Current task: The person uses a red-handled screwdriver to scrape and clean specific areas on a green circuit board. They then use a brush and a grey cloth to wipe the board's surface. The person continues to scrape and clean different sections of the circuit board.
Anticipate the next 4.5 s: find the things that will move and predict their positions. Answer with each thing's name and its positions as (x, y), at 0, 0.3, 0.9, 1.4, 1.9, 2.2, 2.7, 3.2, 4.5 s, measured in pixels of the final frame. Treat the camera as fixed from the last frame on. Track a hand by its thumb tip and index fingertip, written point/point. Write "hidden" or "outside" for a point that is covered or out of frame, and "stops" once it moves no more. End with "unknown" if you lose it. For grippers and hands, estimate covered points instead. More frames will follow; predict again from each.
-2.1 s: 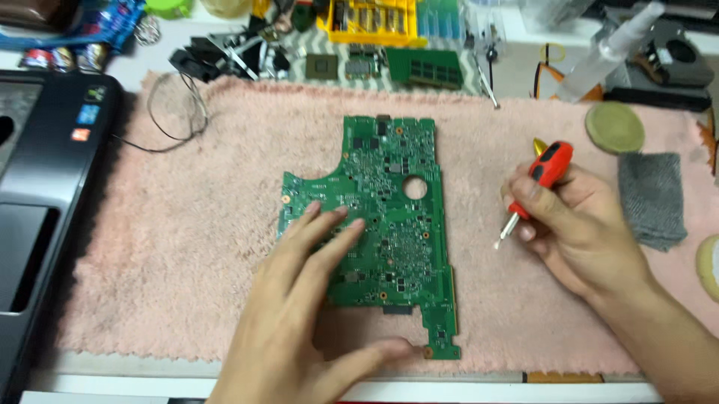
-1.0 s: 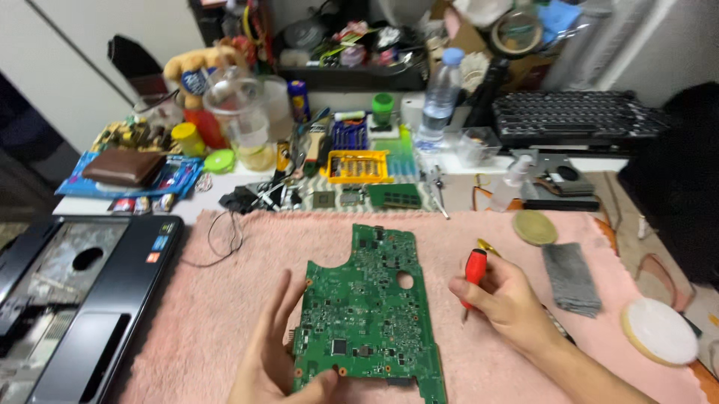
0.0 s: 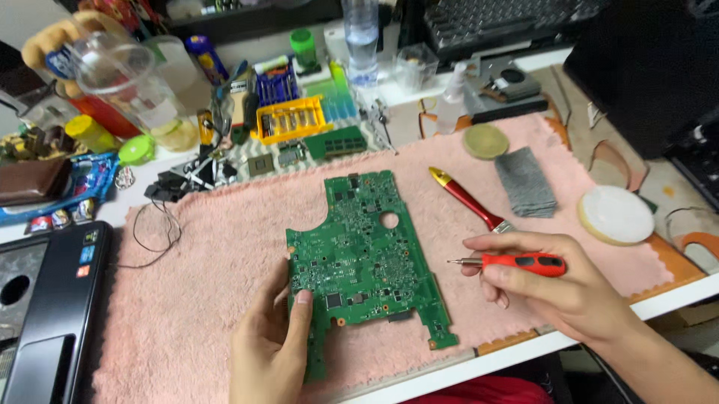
red-handled screwdriver: (515, 264) (470, 277) (440, 272) (430, 283) (432, 289) (432, 293) stops
left hand: (305, 298)/(289, 260) (354, 312)/(327, 268) (387, 315)/(348, 263) stops
right hand: (493, 274)/(467, 248) (447, 297)/(428, 273) (411, 292)/(409, 285) (409, 299)/(397, 276) (411, 289)/(409, 295) (414, 294)/(407, 291) (410, 294)/(408, 290) (410, 295)/(407, 290) (412, 296)/(401, 291)

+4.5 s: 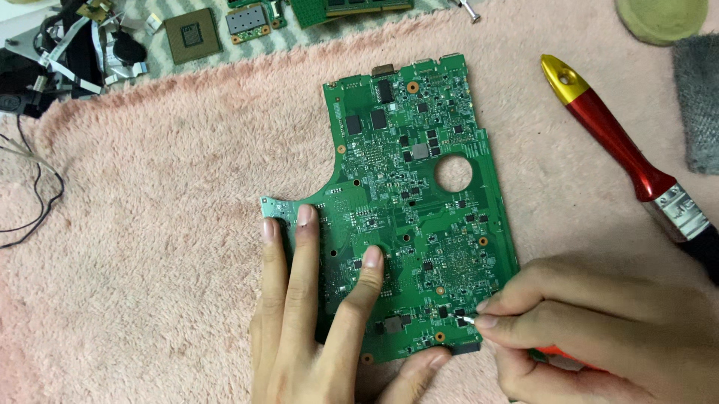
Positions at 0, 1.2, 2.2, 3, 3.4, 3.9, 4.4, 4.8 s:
red-handled screwdriver: (547, 350) (557, 354) (549, 370) (558, 363) (556, 364) (552, 360) (559, 348) (560, 348)
right hand: (498, 329)/(483, 324) (502, 336)/(488, 329) (489, 322)/(468, 335) (494, 332)/(483, 335) (527, 375)/(487, 348) (496, 325)/(483, 319) (492, 319)/(498, 335) (497, 328)/(495, 327)

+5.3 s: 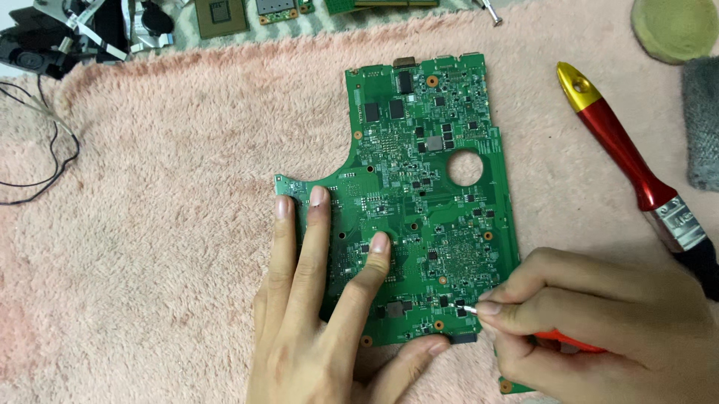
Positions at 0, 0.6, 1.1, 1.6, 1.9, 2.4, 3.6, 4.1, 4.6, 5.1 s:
red-handled screwdriver: (549, 336) (547, 331) (547, 336) (545, 337) (546, 329) (545, 347) (544, 355) (552, 354) (544, 360) (541, 361)
right hand: (484, 307)/(495, 323) (479, 313)/(495, 323) (484, 314)/(491, 324) (483, 304)/(505, 330) (486, 300)/(501, 328) (492, 304)/(508, 331) (494, 323)/(478, 321) (528, 365)/(486, 338) (496, 343)/(476, 334) (483, 320)/(478, 329)

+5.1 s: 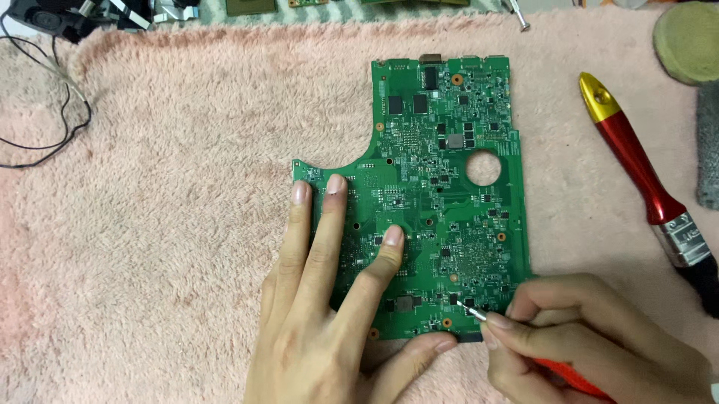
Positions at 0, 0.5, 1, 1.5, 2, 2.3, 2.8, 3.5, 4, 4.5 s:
right hand: (490, 320)/(485, 328) (534, 379)/(493, 333) (506, 350)/(515, 356) (500, 338)/(484, 331) (501, 340)/(488, 328) (502, 343)/(484, 327) (518, 348)/(496, 327) (522, 361)/(492, 333) (517, 367)/(486, 334) (529, 369)/(493, 332)

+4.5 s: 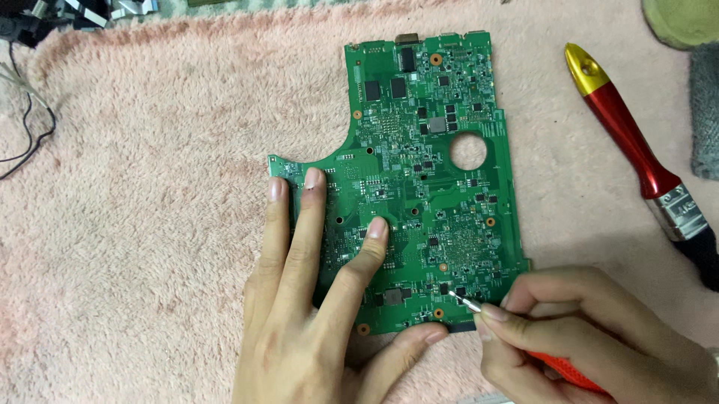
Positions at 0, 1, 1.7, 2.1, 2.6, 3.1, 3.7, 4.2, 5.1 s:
green circuit board: (415, 212) (414, 216) (409, 230) (420, 217) (405, 219) (411, 203) (405, 211) stops
red-handled screwdriver: (544, 358) (556, 193) (499, 202) (570, 140) (511, 186) (488, 180) (481, 185) (488, 187) (489, 185)
left hand: (446, 332)/(383, 228) (449, 342)/(379, 228) (419, 360)/(472, 163) (458, 353)/(484, 185) (491, 377)/(454, 162) (482, 364)/(498, 122) (465, 349)/(499, 118) (462, 351)/(511, 120) (467, 347)/(511, 119)
right hand: (527, 359)/(489, 323) (538, 216)/(515, 136) (473, 233)/(465, 143) (567, 144)/(549, 65) (498, 215)/(476, 93) (471, 215)/(457, 105) (473, 225)/(461, 112) (477, 216)/(461, 108) (480, 215)/(465, 116)

